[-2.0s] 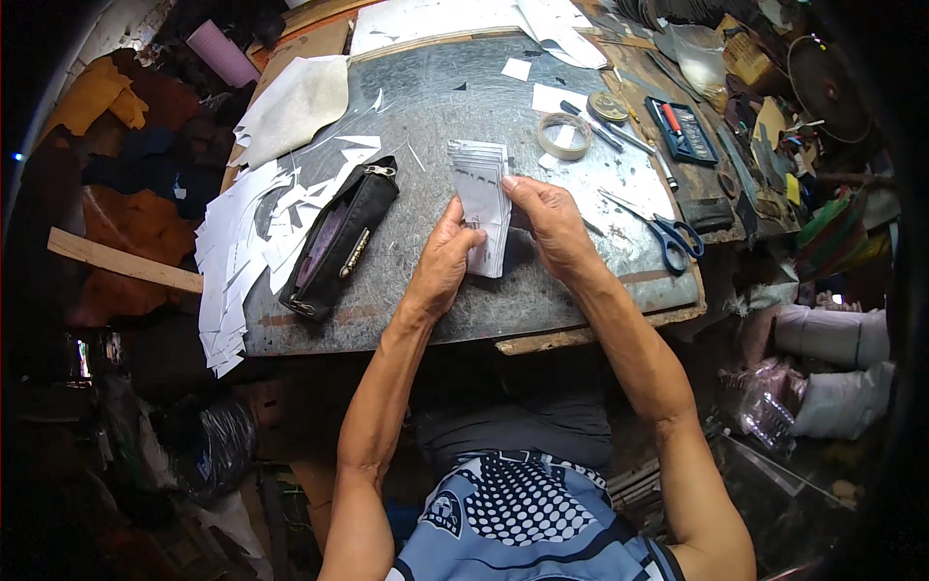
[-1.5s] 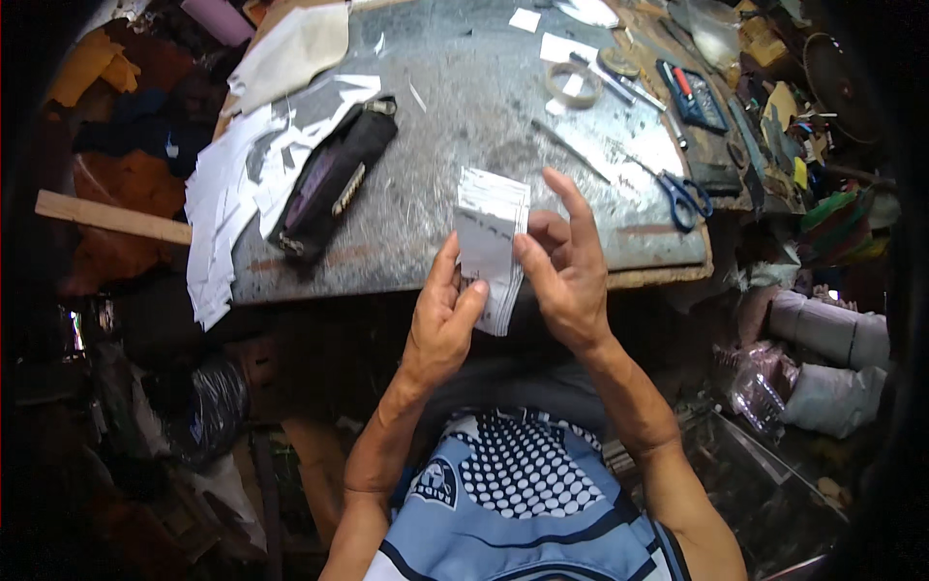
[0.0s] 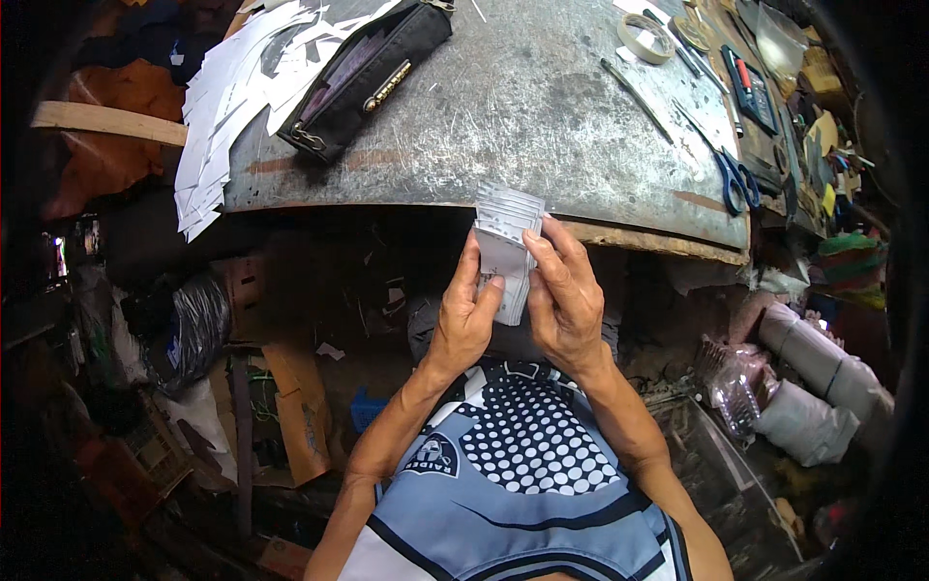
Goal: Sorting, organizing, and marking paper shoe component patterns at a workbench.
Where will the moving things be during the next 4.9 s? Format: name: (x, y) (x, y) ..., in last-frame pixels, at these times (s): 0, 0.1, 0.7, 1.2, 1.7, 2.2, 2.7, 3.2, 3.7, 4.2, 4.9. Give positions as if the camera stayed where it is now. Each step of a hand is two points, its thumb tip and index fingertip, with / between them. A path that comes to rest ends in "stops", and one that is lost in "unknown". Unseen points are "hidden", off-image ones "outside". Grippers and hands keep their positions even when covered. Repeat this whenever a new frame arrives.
stack of white paper shoe patterns: (507, 254) (507, 256) (512, 251) (504, 233) (504, 253) (496, 239) (536, 94) (523, 73) (483, 83) (468, 128) (465, 127)
white paper pattern piece: hidden hidden hidden (503, 274) (595, 246) (498, 272) hidden hidden hidden hidden hidden
left hand: (498, 282)/(479, 228) (499, 281)/(480, 228) (495, 287)/(483, 231) (500, 284)/(492, 232) (502, 279)/(504, 250) (501, 273)/(507, 242) (523, 131)/(531, 102) (517, 110)/(519, 93) (497, 102)/(500, 79) (464, 89)/(474, 55) (468, 87)/(482, 66)
right hand: (540, 273)/(527, 235) (538, 276)/(521, 244) (522, 266)/(525, 232) (526, 262)/(532, 248) (627, 236)/(635, 219) (519, 255)/(529, 233) (556, 130)/(555, 87) (541, 123)/(538, 85) (530, 142)/(527, 112) (512, 174)/(502, 144) (517, 173)/(511, 141)

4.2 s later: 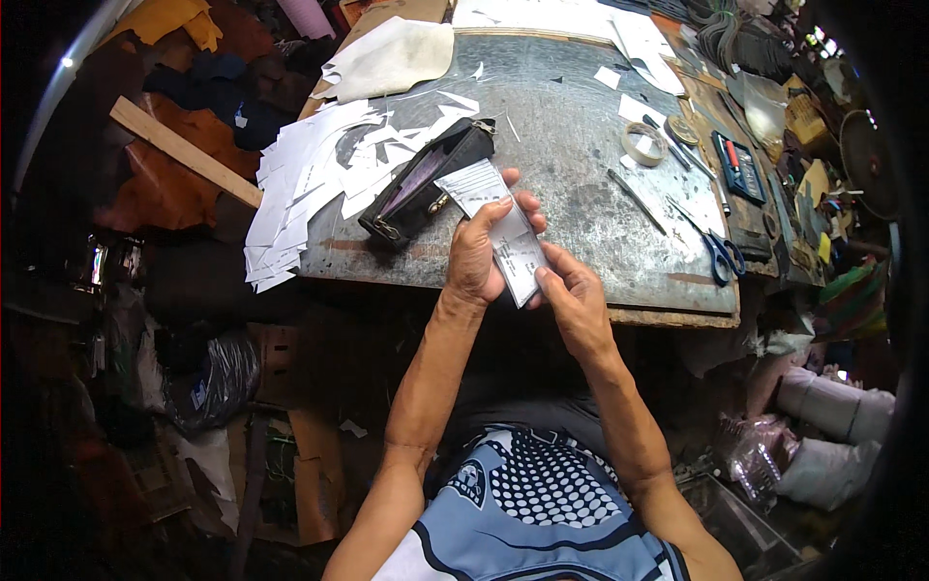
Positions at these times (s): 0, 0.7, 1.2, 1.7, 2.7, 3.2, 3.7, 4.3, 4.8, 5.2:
stack of white paper shoe patterns: (505, 232) (503, 232) (505, 221) (522, 223) (545, 243) (553, 238) (562, 236) (570, 240) (613, 238) (611, 239)
white paper pattern piece: hidden hidden hidden hidden hidden hidden (534, 202) (536, 225) (542, 231) (542, 234)
left hand: (504, 202)/(511, 174) (507, 201)/(517, 184) (500, 210)/(513, 204) (519, 213)/(527, 200) (540, 233)/(556, 223) (552, 234)/(563, 221) (555, 233)/(563, 222) (527, 218)/(543, 221) stops
right hand: (537, 269)/(530, 245) (541, 268)/(537, 243) (548, 266)/(551, 232) (554, 250)/(559, 216) (576, 211)/(559, 208) (581, 221)/(573, 209) (579, 220)/(570, 216) (595, 212)/(587, 210) (639, 212)/(636, 206) (634, 215)/(630, 208)

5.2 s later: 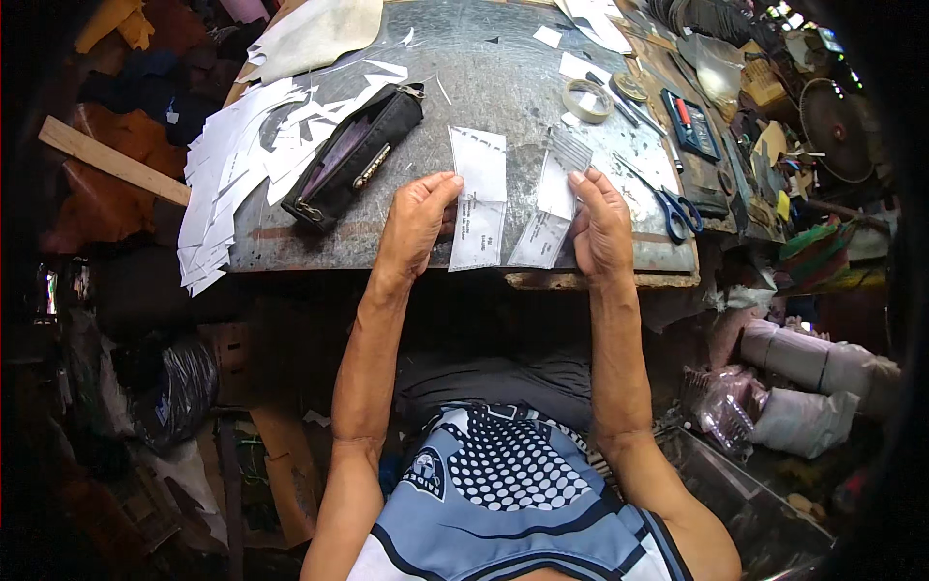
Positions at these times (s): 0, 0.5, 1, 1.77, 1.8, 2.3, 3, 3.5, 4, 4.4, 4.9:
stack of white paper shoe patterns: (556, 200) (535, 201) (525, 197) (557, 180) (558, 181) (568, 191) (549, 198) (521, 213) (516, 218) (550, 224) (528, 227)
white paper pattern piece: (479, 199) (483, 199) (483, 211) (504, 179) (502, 178) (443, 158) (439, 164) (449, 174) (453, 181) (460, 175) (468, 173)
left hand: (459, 179)/(476, 182) (474, 191)/(480, 175) (488, 206)/(483, 170) (474, 222)/(466, 191) (479, 221)/(475, 193) (434, 176)/(443, 160) (419, 177)/(442, 161) (415, 177)/(435, 167) (441, 180)/(463, 172) (433, 182)/(449, 174) (457, 183)/(460, 174)
right hand: (580, 174)/(575, 166) (561, 174)/(557, 171) (543, 168)/(543, 163) (580, 158)/(578, 155) (580, 158)/(579, 154) (594, 176)/(594, 168) (574, 174)/(569, 164) (544, 177)/(537, 168) (547, 192)/(544, 189) (580, 203)/(578, 199) (551, 207)/(549, 208)

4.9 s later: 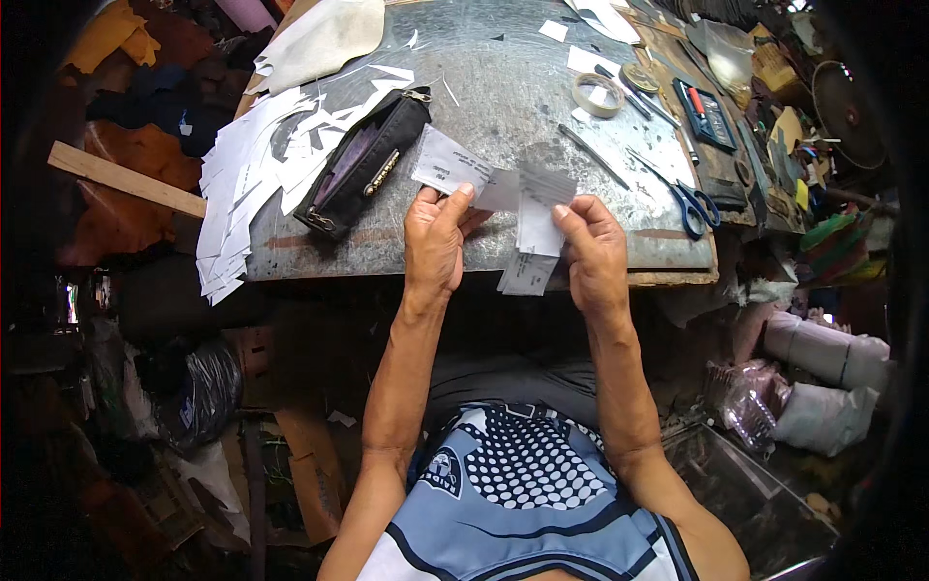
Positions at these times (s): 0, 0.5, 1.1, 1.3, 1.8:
stack of white paper shoe patterns: (539, 228) (490, 225) (485, 220) (485, 219) (465, 196)
white paper pattern piece: (476, 176) (457, 154) (460, 145) (464, 141) (497, 178)
left hand: (465, 187)/(468, 177) (479, 193)/(482, 177) (479, 186)/(479, 173) (479, 187)/(485, 179) (469, 166)/(475, 160)
right hand: (560, 207)/(558, 208) (502, 200)/(503, 195) (504, 199)/(503, 193) (503, 197)/(503, 193) (603, 197)/(601, 182)

